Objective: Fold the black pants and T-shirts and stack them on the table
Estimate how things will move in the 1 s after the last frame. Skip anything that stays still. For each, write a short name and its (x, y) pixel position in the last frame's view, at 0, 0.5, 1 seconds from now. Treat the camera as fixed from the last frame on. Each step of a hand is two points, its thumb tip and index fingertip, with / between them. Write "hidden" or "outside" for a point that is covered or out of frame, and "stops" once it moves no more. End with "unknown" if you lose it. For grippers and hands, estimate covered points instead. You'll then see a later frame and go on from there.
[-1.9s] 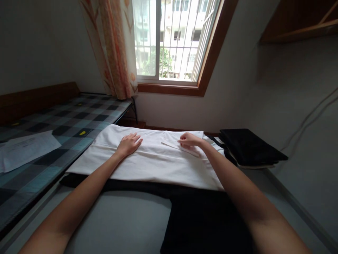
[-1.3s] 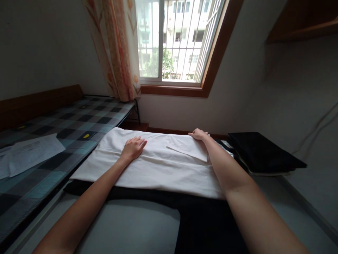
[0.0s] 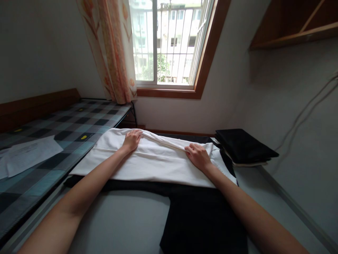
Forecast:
left hand: (141, 136)/(143, 133) (152, 137)/(156, 135) (144, 131)/(145, 132)
right hand: (188, 150)/(187, 151) (191, 148)/(188, 148) (193, 146)/(189, 144)

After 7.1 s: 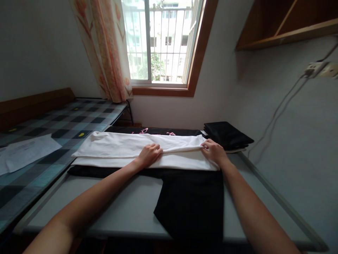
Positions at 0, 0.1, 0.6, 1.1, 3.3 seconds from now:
left hand: (161, 153)/(160, 153) (160, 151)/(160, 152) (145, 155)/(150, 153) (91, 153)/(97, 150) (98, 120)/(98, 124)

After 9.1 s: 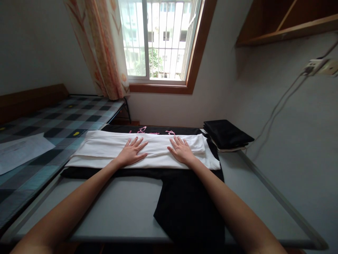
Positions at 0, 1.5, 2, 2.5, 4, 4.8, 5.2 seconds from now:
right hand: (167, 147)/(170, 139) (186, 149)/(186, 142) (187, 149)/(187, 142) (187, 149)/(187, 142) (180, 145)/(182, 139) (185, 145)/(187, 138) (185, 146)/(188, 140)

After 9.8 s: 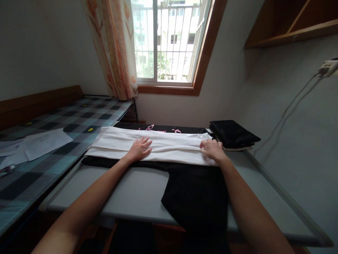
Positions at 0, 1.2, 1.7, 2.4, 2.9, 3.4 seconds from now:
white T-shirt: (156, 146) hidden hidden (164, 147) stops
right hand: (202, 147)/(199, 146) (187, 146)/(188, 139) stops

